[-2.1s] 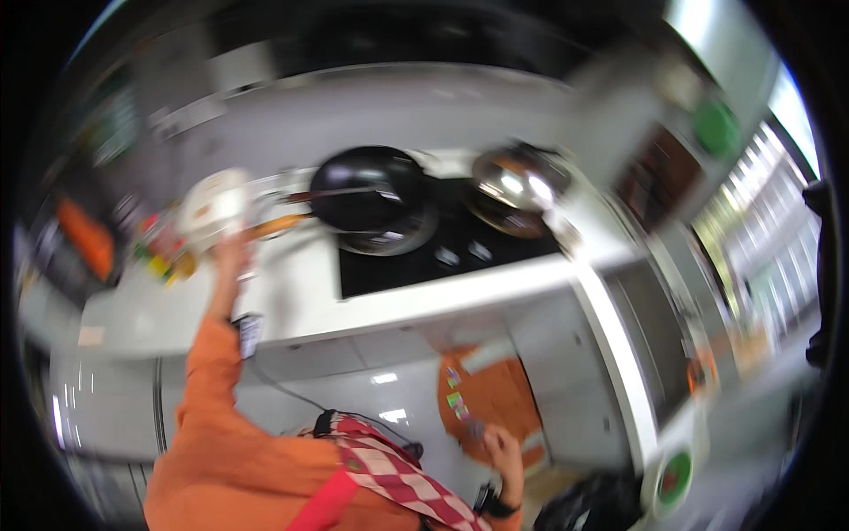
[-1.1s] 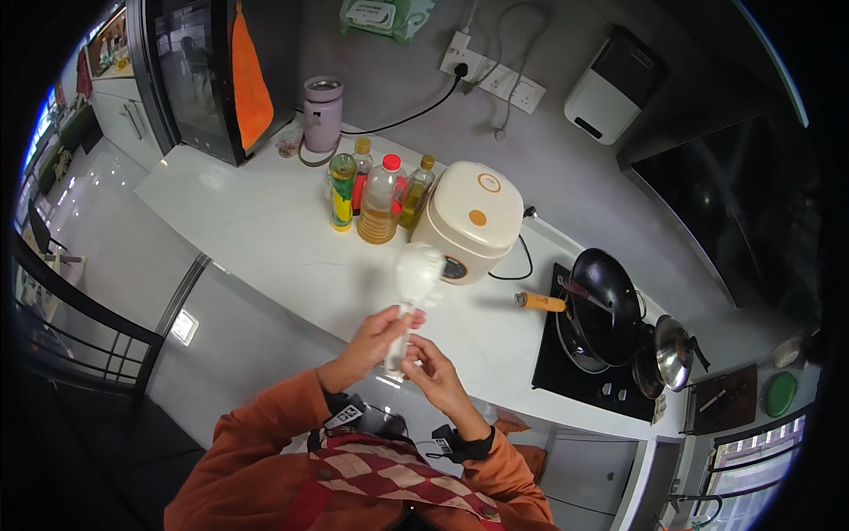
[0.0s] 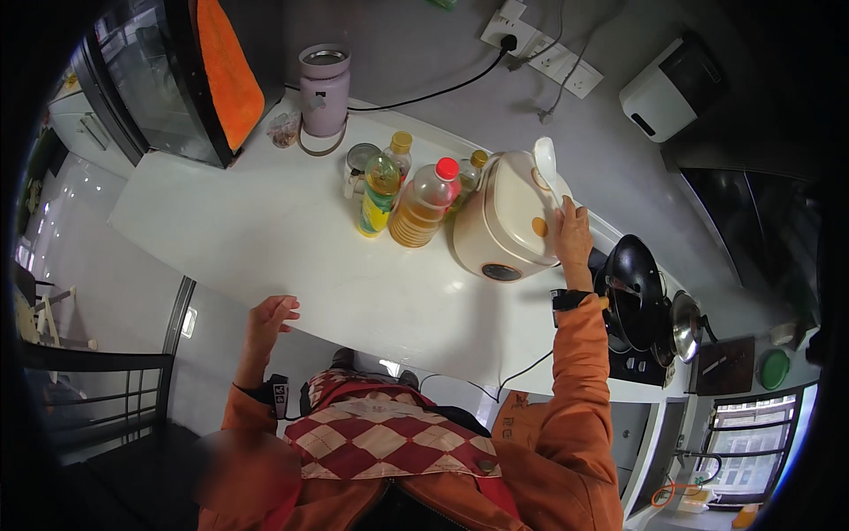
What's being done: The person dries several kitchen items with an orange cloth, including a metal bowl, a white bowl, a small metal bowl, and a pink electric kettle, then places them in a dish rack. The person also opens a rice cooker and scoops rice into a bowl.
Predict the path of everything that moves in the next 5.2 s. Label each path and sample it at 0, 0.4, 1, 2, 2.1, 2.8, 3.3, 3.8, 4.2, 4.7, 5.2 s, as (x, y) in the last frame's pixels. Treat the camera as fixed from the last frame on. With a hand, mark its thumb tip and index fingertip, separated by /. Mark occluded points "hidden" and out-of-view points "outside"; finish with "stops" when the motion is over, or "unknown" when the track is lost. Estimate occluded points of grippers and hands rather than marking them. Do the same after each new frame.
white rice paddle: (548, 173) (542, 183) (546, 180) (341, 183) (333, 183) (285, 177) (254, 151) (248, 154) (253, 152) (242, 164) (225, 164)
black-framed glass dish cabinet door: (153, 80) (153, 80) (153, 80) (142, 69) (140, 68) (89, 137) (67, 155) (84, 155) stops
white ceramic bowl: hidden hidden hidden hidden hidden (162, 3) (162, 3) outside outside outside (152, 20)
left hand: (289, 302)/(296, 302) (289, 278)/(297, 281) (284, 274)/(291, 275) outside outside unknown
right hand: (557, 214)/(567, 198) (554, 222)/(564, 205) (562, 218)/(567, 204) (323, 230)/(328, 225) (311, 230)/(318, 226) (269, 221)/(272, 223) (243, 193)/(248, 197) (226, 192)/(230, 199) (225, 194)/(230, 201) (218, 203)/(224, 205) (206, 200)/(211, 205)

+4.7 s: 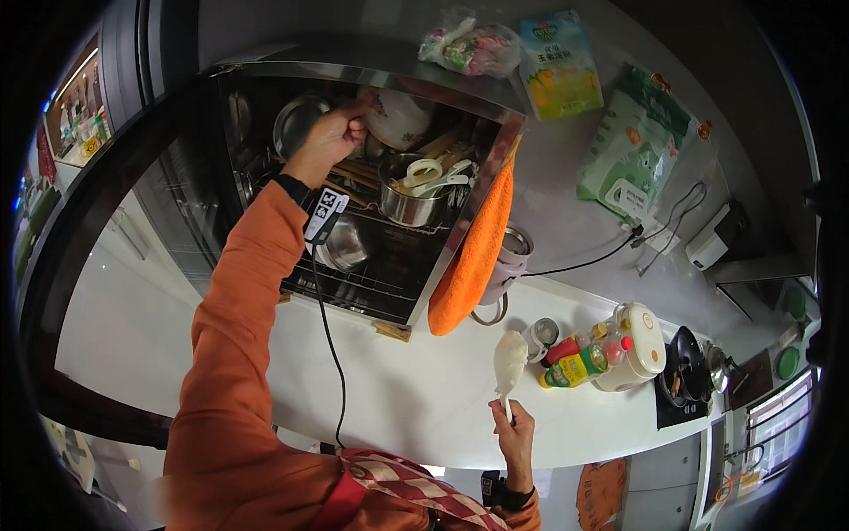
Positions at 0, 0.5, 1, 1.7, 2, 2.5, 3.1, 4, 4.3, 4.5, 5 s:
white rice paddle: (508, 368) (478, 365) (541, 371) (612, 423) (594, 411) (633, 397) (624, 370) (666, 334) (638, 334) stops
white ceramic bowl: (395, 117) (331, 142) (490, 394) (588, 437) (574, 425) (576, 420) (576, 420) (586, 419) (609, 408) stops
cream rice cooker lid: (645, 339) (645, 339) (645, 339) (645, 339) (645, 339) (645, 339) (639, 336) (664, 286) stops
left hand: (365, 101)/(370, 94) (273, 159)/(279, 156) (443, 423)/(455, 421) (557, 452)/(561, 441) (558, 416)/(557, 406) (545, 402)/(532, 385) (542, 388)/(518, 366) (576, 418)/(566, 407) (632, 397)/(638, 372) (626, 391)/(631, 365) (624, 391)/(630, 363)
right hand: (494, 406)/(491, 404) (471, 403)/(470, 405) (530, 407)/(504, 414) (590, 449)/(584, 449) (576, 436)/(572, 437) (646, 404)/(647, 389) (639, 376)/(646, 356) (680, 354)/(682, 356) (653, 341)/(655, 338) (638, 334)/(636, 330) (647, 334)/(644, 329)

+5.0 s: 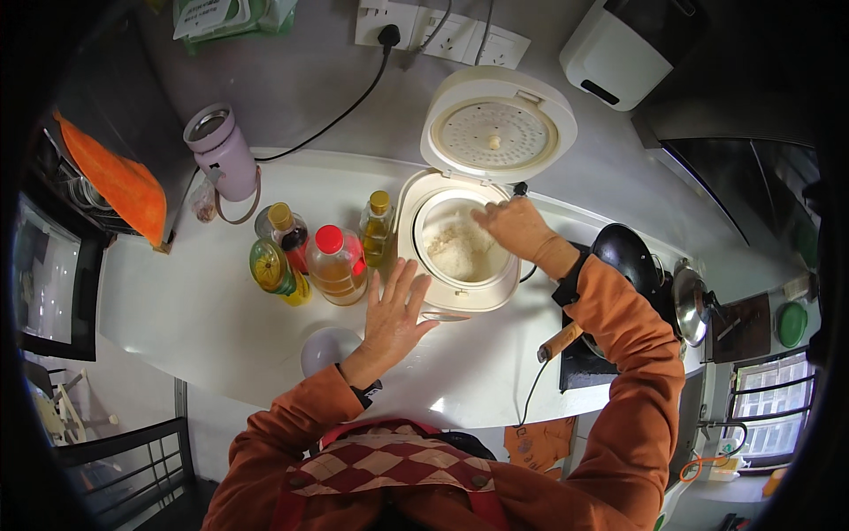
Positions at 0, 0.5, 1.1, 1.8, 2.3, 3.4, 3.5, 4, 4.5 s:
white rice paddle: (462, 222) (473, 225) (467, 252) (472, 265) (475, 254) (496, 230) (489, 234) (505, 228) (522, 187)
white ceramic bowl: (328, 352) (328, 352) (328, 352) (328, 352) (338, 357) (479, 233) (472, 230) (466, 235) (442, 250)
left hand: (432, 327)/(431, 278) (439, 317)/(444, 277) (440, 313)/(445, 278) (368, 337)/(360, 308) (328, 368)/(321, 351) (470, 208)/(459, 225) (461, 207)/(450, 221) (433, 212)/(449, 219) (397, 221)/(419, 230)
right hand: (493, 226)/(488, 217) (496, 227)/(496, 225) (477, 264)/(485, 254) (482, 265)/(490, 270) (499, 256)/(506, 263) (522, 254)/(526, 229) (510, 273)/(509, 240) (527, 273)/(525, 239) (544, 249)/(541, 219)

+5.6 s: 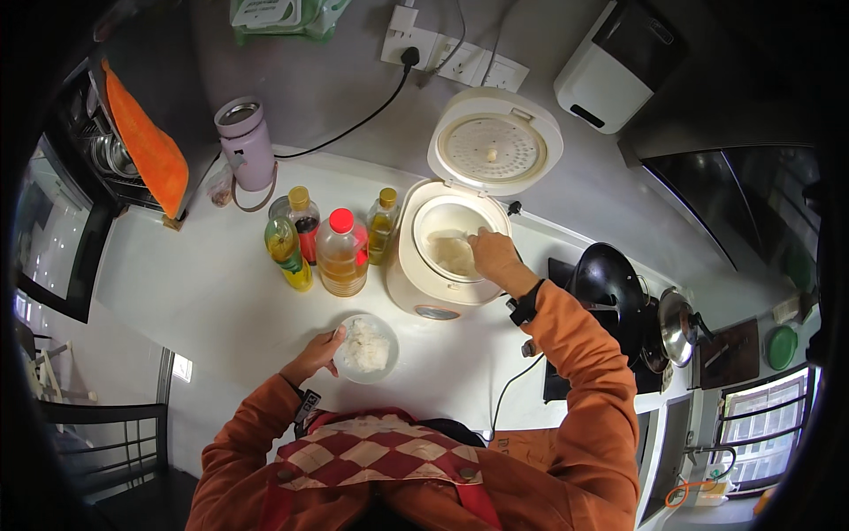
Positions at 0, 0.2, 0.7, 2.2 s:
white rice paddle: (454, 240) (463, 259) (471, 246) (449, 255)
white ceramic bowl: (363, 348) (368, 347) (363, 342) (381, 353)
left hand: (341, 327)/(351, 336) (345, 327)/(353, 335) (353, 338)/(336, 318) (439, 304)/(443, 270)
right hand: (482, 249)/(472, 240) (490, 253)/(483, 248) (498, 247)/(492, 241) (452, 257)/(457, 261)

